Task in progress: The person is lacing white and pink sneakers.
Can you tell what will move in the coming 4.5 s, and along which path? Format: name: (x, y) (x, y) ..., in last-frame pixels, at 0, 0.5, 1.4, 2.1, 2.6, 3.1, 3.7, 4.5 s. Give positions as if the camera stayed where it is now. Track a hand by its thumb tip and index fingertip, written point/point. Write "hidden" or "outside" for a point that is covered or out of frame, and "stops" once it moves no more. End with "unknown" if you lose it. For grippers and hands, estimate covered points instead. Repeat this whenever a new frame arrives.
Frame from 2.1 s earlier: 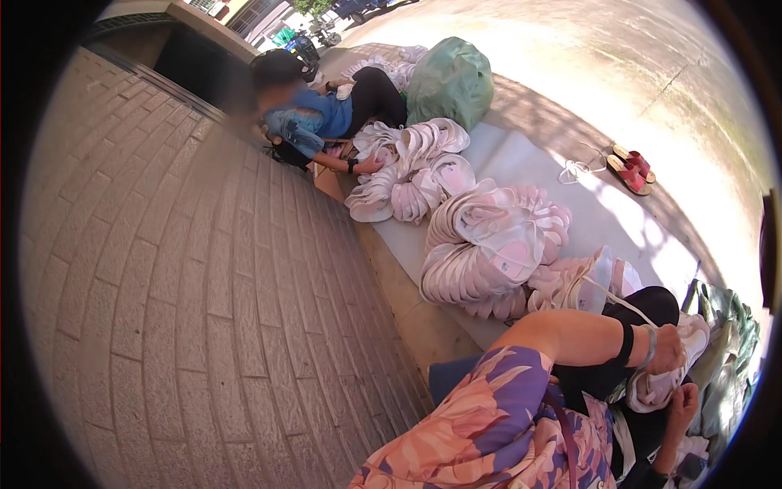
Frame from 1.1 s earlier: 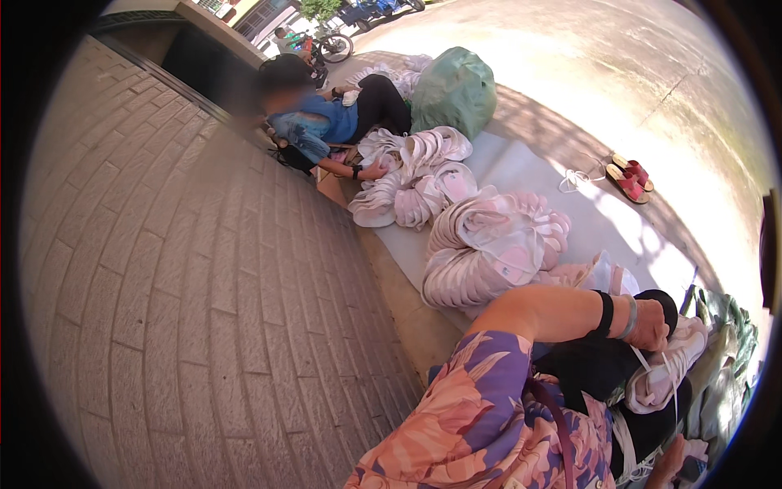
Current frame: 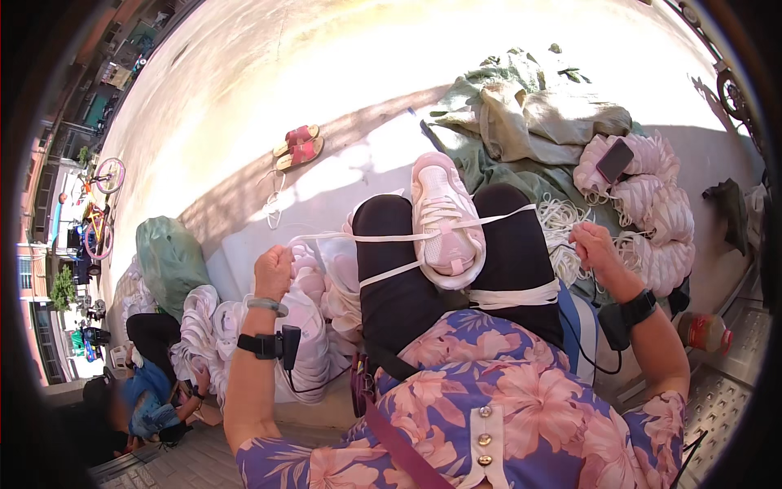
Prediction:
white and pink sneaker upper: (446, 222) (441, 222) (443, 222) (442, 221) (436, 212) (438, 208) (433, 206) (443, 224)
white shoelace: (445, 224) (439, 215) (442, 215) (438, 213) (428, 211) (430, 209) (423, 210) (450, 220)
left hand: (290, 250)/(291, 260) (411, 215)/(413, 225) (398, 237)/(400, 244) (415, 230)/(414, 240) (414, 230)/(415, 239) (425, 235)/(414, 231) (419, 242)/(417, 237) (422, 244)/(416, 232)
right hand: (578, 223)/(576, 239) (470, 209)/(465, 213) (474, 216)/(474, 214) (473, 228)/(480, 216) (447, 248)/(439, 237) (448, 241)/(442, 230) (429, 237)/(426, 236) (585, 258)/(589, 253)

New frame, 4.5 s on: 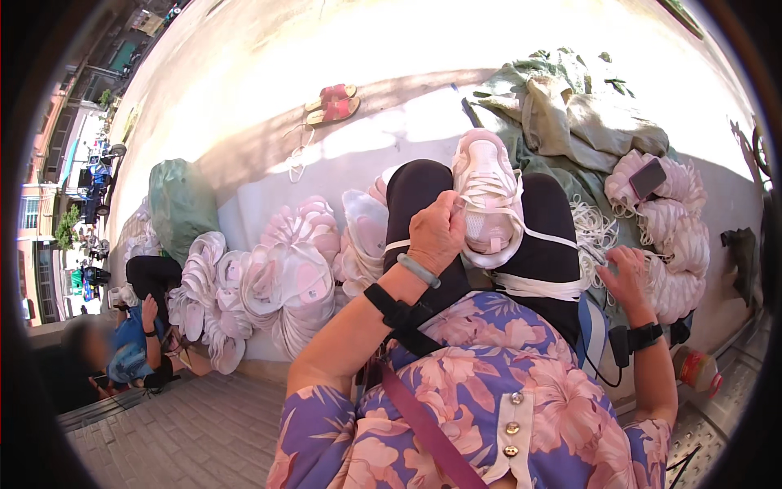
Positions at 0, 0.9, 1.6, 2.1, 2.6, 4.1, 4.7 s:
white and pink sneaker upper: (486, 199) (485, 198) (487, 198) (493, 178) (490, 172) (486, 199) (489, 199)
white shoelace: (491, 198) (486, 196) (487, 202) (509, 195) (506, 187) (487, 198) (490, 201)
left hand: (461, 216)/(457, 202) (456, 212)/(454, 201) (444, 188)/(443, 186) (495, 216)/(498, 201) (502, 210)/(497, 202) (453, 197)/(450, 181) (448, 190)/(446, 185)
right hand: (612, 265)/(617, 262) (527, 246)/(528, 243) (523, 236)/(523, 224) (512, 221)/(518, 207) (510, 215)/(513, 207) (528, 181)/(523, 182) (537, 180)/(533, 195)

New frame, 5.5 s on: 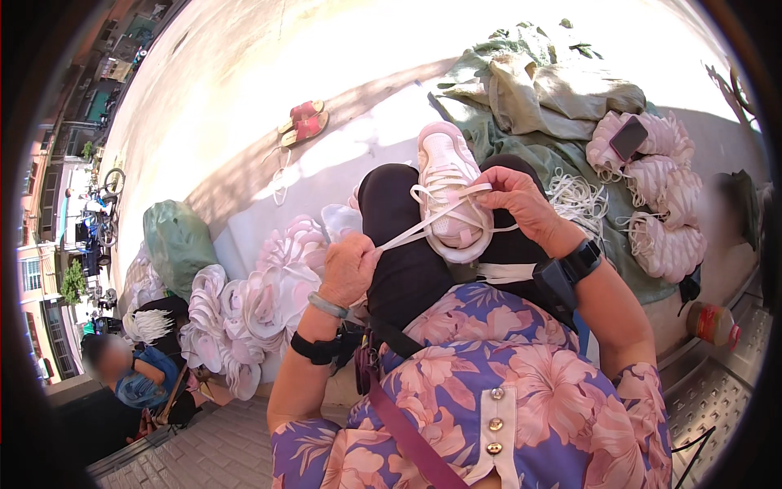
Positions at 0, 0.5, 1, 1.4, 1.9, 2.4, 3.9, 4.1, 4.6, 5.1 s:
white and pink sneaker upper: (452, 192) (453, 193) (453, 193) (452, 194) (441, 193) (428, 207) (456, 188) (454, 190) (457, 187) (463, 184)
white shoelace: (448, 199) (451, 200) (450, 197) (450, 199) (443, 198) (425, 221) (458, 191) (456, 193) (459, 188) (469, 187)
left hand: (378, 251)/(372, 255) (377, 245)/(377, 235) (317, 260)/(316, 257) (337, 280)/(333, 283) (380, 337)/(374, 331) (499, 355)/(497, 345) (394, 251)/(392, 256) (419, 251)/(421, 264) (420, 198)/(422, 205) (433, 206)/(437, 218)
right hand: (481, 199)/(476, 189) (502, 232)/(505, 211) (576, 210)/(575, 209) (579, 223)/(577, 222) (561, 207)/(556, 203) (490, 203)/(484, 196) (578, 221)/(588, 233) (564, 233)/(574, 246) (534, 211)/(529, 211) (544, 206)/(539, 204)

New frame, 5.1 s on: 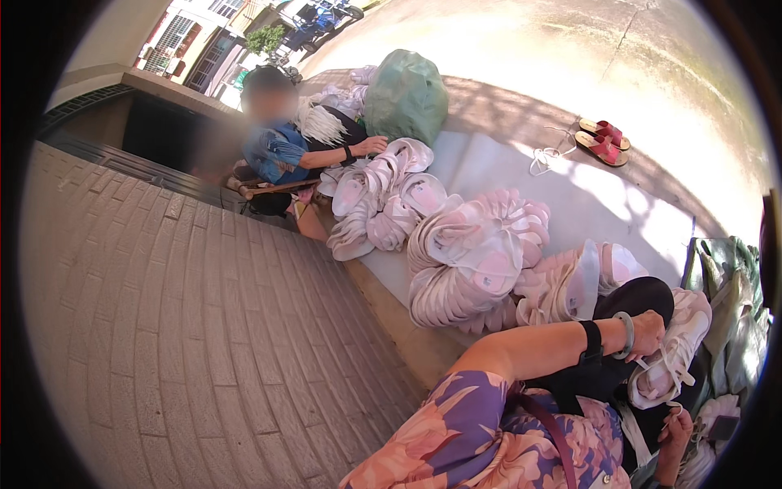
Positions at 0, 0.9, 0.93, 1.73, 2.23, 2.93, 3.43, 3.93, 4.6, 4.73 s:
white shoelace: (672, 357) (667, 374) (667, 374) (671, 359) (660, 358) (661, 359) (668, 361) (668, 357) stops
left hand: (653, 344)/(646, 354) (651, 346)/(646, 357) (651, 347)/(645, 357) (620, 351)/(615, 350) (571, 330)/(570, 326) (572, 338)/(572, 339) (606, 370)/(596, 374) (607, 367)/(598, 370) (615, 364)/(603, 367) (615, 361)/(603, 363)
right hand: (675, 417)/(674, 410) (677, 419)/(672, 421) (676, 419)/(671, 422) (684, 408)/(680, 411) (677, 416)/(672, 419) (678, 413)/(679, 408) (674, 419)/(677, 411) (686, 403)/(682, 401) (690, 396)/(689, 390) (694, 390)/(691, 383)

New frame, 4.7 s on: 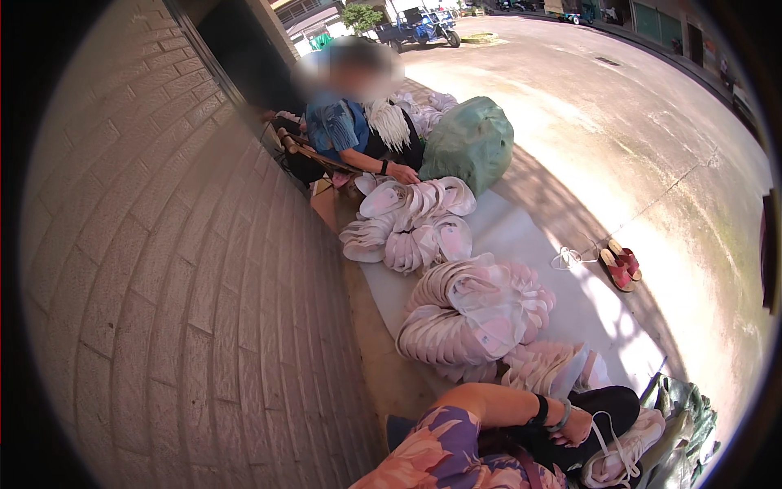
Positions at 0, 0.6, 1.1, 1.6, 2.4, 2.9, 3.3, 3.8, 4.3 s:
white shoelace: (620, 452) (621, 454) (617, 449) (618, 452) (617, 448) (623, 447) (627, 442) (627, 439) (634, 444)
left hand: (571, 444)/(561, 444) (571, 444)/(565, 445) (564, 440)/(558, 442) (564, 444)/(559, 444) (560, 443)/(554, 443) (595, 382)/(590, 379) (605, 428)/(594, 431) (589, 445)/(580, 447) (634, 416)/(629, 419)
right hand: (628, 484)/(627, 479) outside outside outside (616, 488)/(615, 485) (618, 484)/(617, 483) (633, 471)/(634, 467) (624, 484)/(624, 482) (652, 461)/(651, 459)

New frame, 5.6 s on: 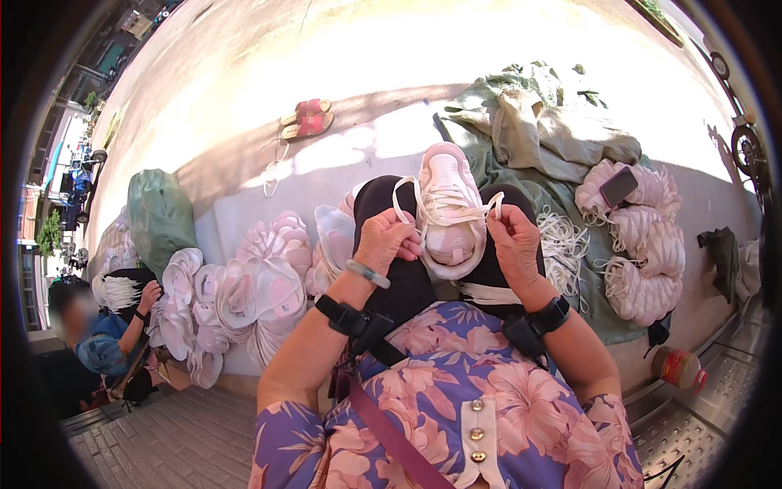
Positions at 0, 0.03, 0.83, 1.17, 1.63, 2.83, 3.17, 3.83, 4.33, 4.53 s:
white and pink sneaker upper: (450, 211) (449, 212) (449, 212) (448, 213) (449, 211) (445, 182) (444, 181) (452, 181) (450, 197) (456, 197)
white shoelace: (451, 209) (450, 209) (448, 208) (449, 209) (452, 208) (481, 198) (486, 196) (494, 199) (449, 201) (455, 201)
left hand: (411, 220)/(415, 220) (411, 220)/(415, 221) (415, 219)/(417, 224) (416, 220)/(418, 230) (422, 222)/(422, 232) (440, 219)/(432, 216) (439, 219)/(432, 218) (446, 222)/(442, 220) (426, 232)/(418, 229) (430, 232)/(421, 230)
right hand: (491, 217)/(492, 216) (490, 217)/(491, 215) (483, 225)/(481, 220) (481, 229)/(489, 219) (480, 232)/(494, 228) (456, 216)/(452, 211) (452, 217)/(452, 216) (459, 220)/(456, 216) (440, 236)/(436, 225) (443, 238)/(441, 226)

